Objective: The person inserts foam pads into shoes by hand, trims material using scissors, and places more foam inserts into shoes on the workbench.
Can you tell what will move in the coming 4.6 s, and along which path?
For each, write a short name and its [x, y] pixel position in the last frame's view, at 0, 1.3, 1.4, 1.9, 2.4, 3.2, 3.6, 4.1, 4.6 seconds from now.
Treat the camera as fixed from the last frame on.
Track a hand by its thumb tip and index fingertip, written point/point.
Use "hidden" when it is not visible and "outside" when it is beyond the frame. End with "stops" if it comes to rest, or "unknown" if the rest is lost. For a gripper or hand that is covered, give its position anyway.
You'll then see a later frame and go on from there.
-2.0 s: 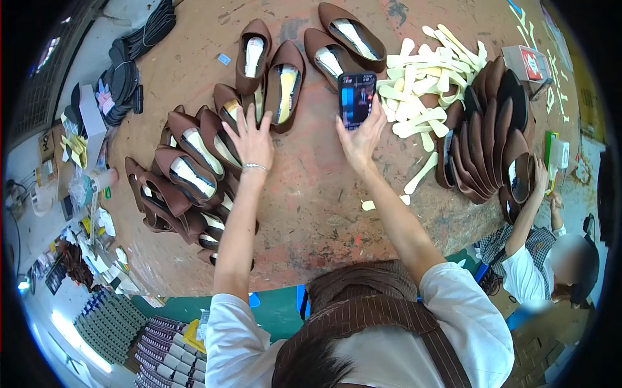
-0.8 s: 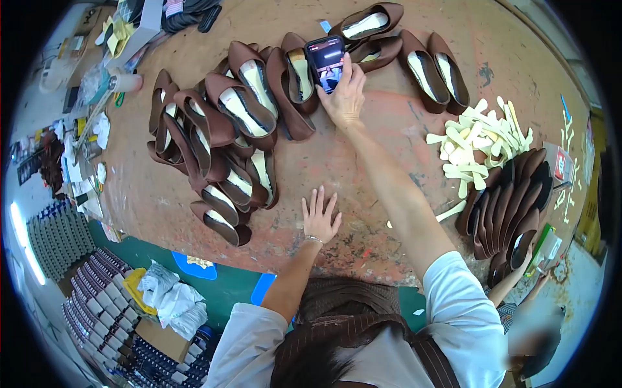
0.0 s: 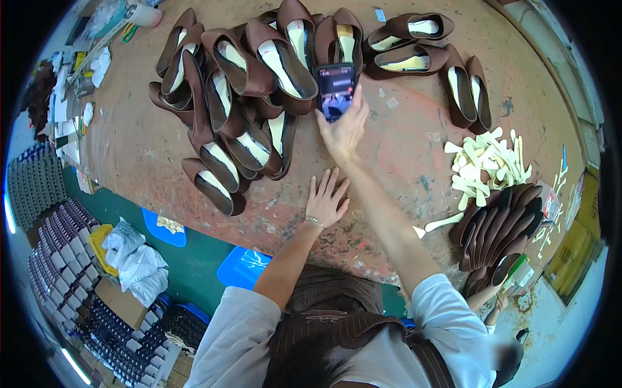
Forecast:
black smartphone: [336, 91] [341, 79] stops
brown pointed flat shoe: hidden hidden hidden hidden [409, 273] [409, 273] [409, 273] [409, 273] [392, 267]
brown pointed flat shoe: hidden hidden hidden hidden [432, 257] [432, 257] [432, 257] [432, 257] [420, 267]
left hand: [346, 200]/[346, 178] [346, 200]/[347, 177] [346, 200]/[347, 178] [347, 200]/[348, 178] [343, 292]/[346, 290] [336, 249]/[335, 244] [338, 237]/[338, 230] [345, 249]/[347, 242] [334, 292]/[342, 278]
right hand: [318, 113]/[362, 86] [329, 106]/[351, 84] [337, 127]/[364, 107] [368, 245]/[385, 234] [369, 266]/[375, 251] [371, 275]/[371, 264] [372, 275]/[373, 263] [385, 300]/[384, 300] [409, 294]/[413, 292]

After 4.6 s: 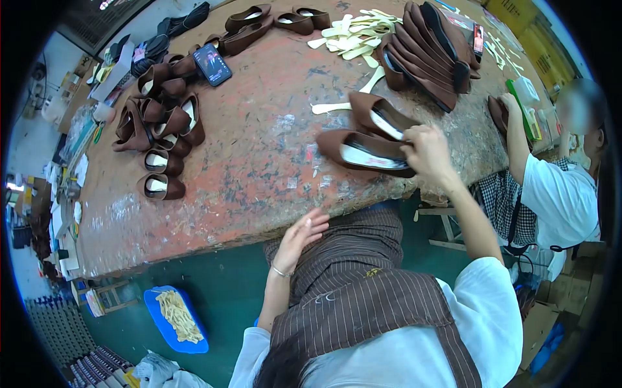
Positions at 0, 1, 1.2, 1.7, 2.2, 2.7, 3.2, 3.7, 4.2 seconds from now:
brown pointed flat shoe: [365, 153] [253, 165] stops
brown pointed flat shoe: [385, 118] [292, 163] [299, 165] [317, 171] stops
pale yellow foam pad: [330, 107] [333, 102] [346, 98] [348, 104] [345, 103] [320, 138] [307, 177] stops
left hand: [308, 218]/[317, 208] [326, 210]/[315, 195] [320, 213]/[318, 209] [292, 212]/[292, 195] [315, 221]/[319, 197] [279, 202]/[284, 186] [274, 203]/[278, 189] [288, 200]/[291, 190] [313, 222]/[306, 208]
right hand: [406, 147]/[407, 140] [355, 111]/[361, 102] [359, 115]/[366, 113] [365, 119]/[364, 117] [366, 117]/[365, 117] [352, 137]/[352, 139] [319, 163]/[323, 163] stops

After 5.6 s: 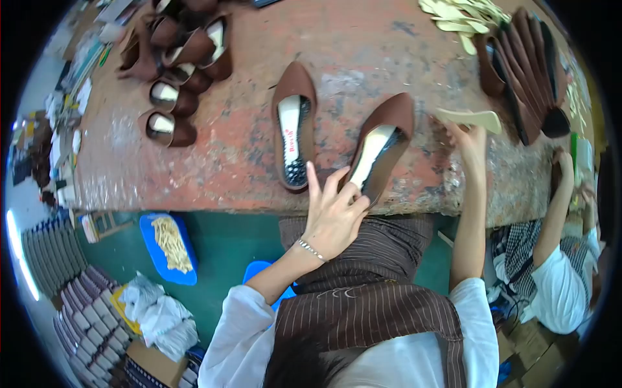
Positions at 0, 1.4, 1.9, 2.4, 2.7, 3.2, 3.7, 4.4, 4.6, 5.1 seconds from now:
brown pointed flat shoe: [294, 126] [294, 126] [299, 135] [298, 139] [298, 140] [298, 143] [324, 120] [322, 110] [289, 147] [111, 182]
brown pointed flat shoe: [381, 150] [380, 113] [380, 113] [380, 113] [380, 113] [380, 113] [380, 113] [370, 117] [336, 142] [102, 151]
brown pointed flat shoe: hidden hidden hidden [479, 175] [479, 175] [479, 175] [474, 173] [447, 170] [446, 170] [331, 134]
brown pointed flat shoe: hidden hidden hidden [493, 144] [493, 144] [493, 144] [488, 141] [478, 153] [476, 152] [366, 112]
pale yellow foam pad: [468, 118] [299, 152] [297, 157] [303, 156] [302, 159] [287, 171] [303, 131] [126, 163] stops
left hand: [358, 215]/[356, 210] [292, 217]/[273, 200] [308, 215]/[302, 201] [307, 211]/[301, 204] [307, 212]/[300, 205] [308, 211]/[299, 202] [335, 191]/[331, 187] [337, 142]/[325, 129] [288, 173]/[282, 158] [105, 176]/[102, 174]
right hand: [442, 116]/[444, 113] [297, 181]/[300, 172] [307, 180]/[306, 174] [296, 134]/[295, 129] [291, 131]/[297, 124] [294, 133]/[295, 129] [509, 175]/[511, 161] [477, 190]/[482, 189] [475, 189]/[479, 187] [361, 150]/[361, 143]

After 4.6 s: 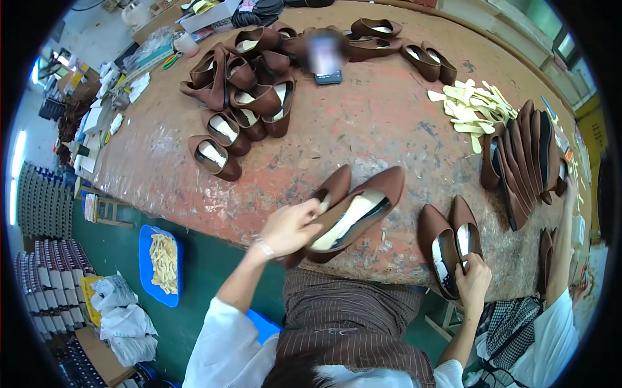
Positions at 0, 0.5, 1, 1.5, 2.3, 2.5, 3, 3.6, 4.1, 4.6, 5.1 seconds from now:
brown pointed flat shoe: [321, 209] [146, 179] [167, 176] stops
brown pointed flat shoe: [358, 213] [150, 147] [176, 148] stops
brown pointed flat shoe: [439, 250] [352, 207] [344, 210] [340, 199] [334, 206] [335, 206] [334, 214] stops
brown pointed flat shoe: [466, 236] [385, 194] [375, 225] stops
bunch of pale yellow foam pads: [472, 106] [472, 106] [472, 106] [470, 106] [457, 179] [452, 208] stops
pale yellow foam pad: hidden hidden hidden hidden hidden [432, 211] [402, 245] [491, 211] [386, 226] [385, 272] [372, 261]
curled pale yellow foam pad: hidden hidden hidden hidden hidden hidden [397, 268] [472, 236] stops
left hand: [317, 227]/[315, 215] [144, 170]/[142, 167] [182, 153]/[176, 156] [372, 219]/[361, 207] [347, 237]/[347, 229] [346, 239]/[346, 230] [392, 276]/[390, 259] [452, 211]/[439, 176] [383, 241]/[391, 232] [368, 281]/[383, 278] [350, 289]/[350, 287]
right hand: [461, 266]/[465, 264] [375, 223]/[376, 217] [453, 115]/[475, 97] [452, 104]/[466, 96] [439, 222]/[444, 207] [434, 219]/[433, 211] [408, 239]/[414, 223] [491, 218]/[497, 212] [423, 237]/[419, 230] [400, 271]/[396, 227] [382, 251]/[380, 246]

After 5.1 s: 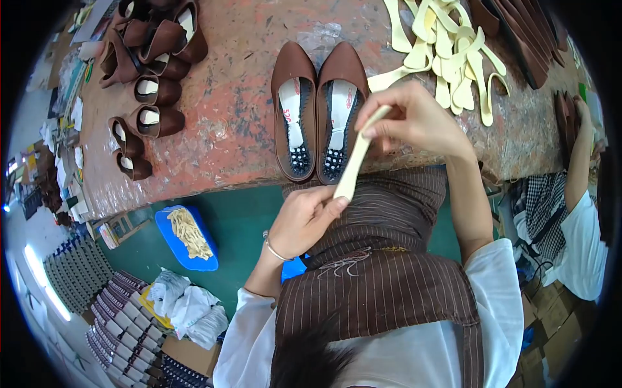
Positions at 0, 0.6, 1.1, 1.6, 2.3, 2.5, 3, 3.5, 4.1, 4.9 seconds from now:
pale yellow foam pad: [359, 153] [339, 135] [337, 139] [336, 135] [328, 129] [330, 130] [332, 127] [338, 121] [320, 151] [320, 151]
pale yellow foam pad: [393, 77] [393, 77] [393, 77] [393, 77] [393, 77] [393, 77] [393, 77] [396, 73] [403, 73] [349, 135]
left hand: [342, 199]/[346, 193] [323, 187]/[317, 172] [337, 195]/[331, 178] [336, 192]/[331, 183] [333, 192]/[330, 181] [335, 192]/[331, 180] [337, 191]/[333, 180] [337, 191]/[337, 174] [351, 179]/[345, 150] [325, 172]/[325, 166]
right hand: [366, 136]/[361, 129] [348, 116]/[341, 112] [344, 113]/[341, 112] [342, 109]/[342, 108] [342, 111]/[342, 100] [343, 119]/[345, 106] [345, 123]/[346, 116] [409, 90]/[403, 75] [405, 82]/[413, 74] [373, 106]/[368, 101]

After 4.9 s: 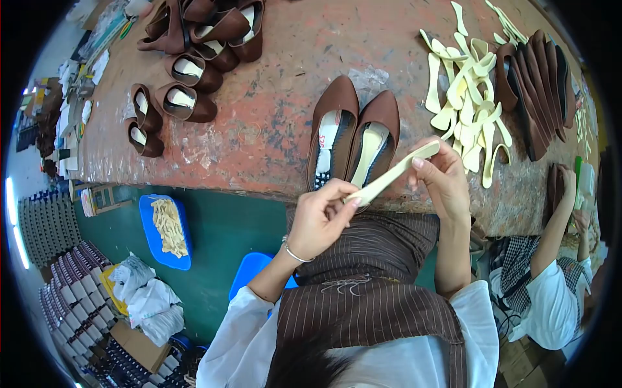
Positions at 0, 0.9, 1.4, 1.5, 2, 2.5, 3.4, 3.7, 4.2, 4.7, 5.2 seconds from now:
pale yellow foam pad: [392, 175] [331, 157] [326, 159] [326, 159] [325, 163] [326, 162] [330, 138] stops
left hand: [356, 201]/[356, 195] [323, 191]/[325, 186] [319, 189]/[322, 188] [319, 189]/[322, 189] [330, 201]/[318, 196] [318, 190]/[324, 182] [318, 173]/[318, 171] [315, 168]/[314, 167] [312, 170]/[312, 167] [311, 169]/[310, 166] [308, 166]/[309, 163]
right hand: [413, 156]/[408, 150] [339, 129]/[340, 125] [330, 135]/[332, 129] [329, 135]/[332, 130] [328, 130]/[329, 120] [329, 134]/[331, 122] [336, 181]/[335, 178] [327, 190]/[330, 189] [325, 185]/[329, 186] stops

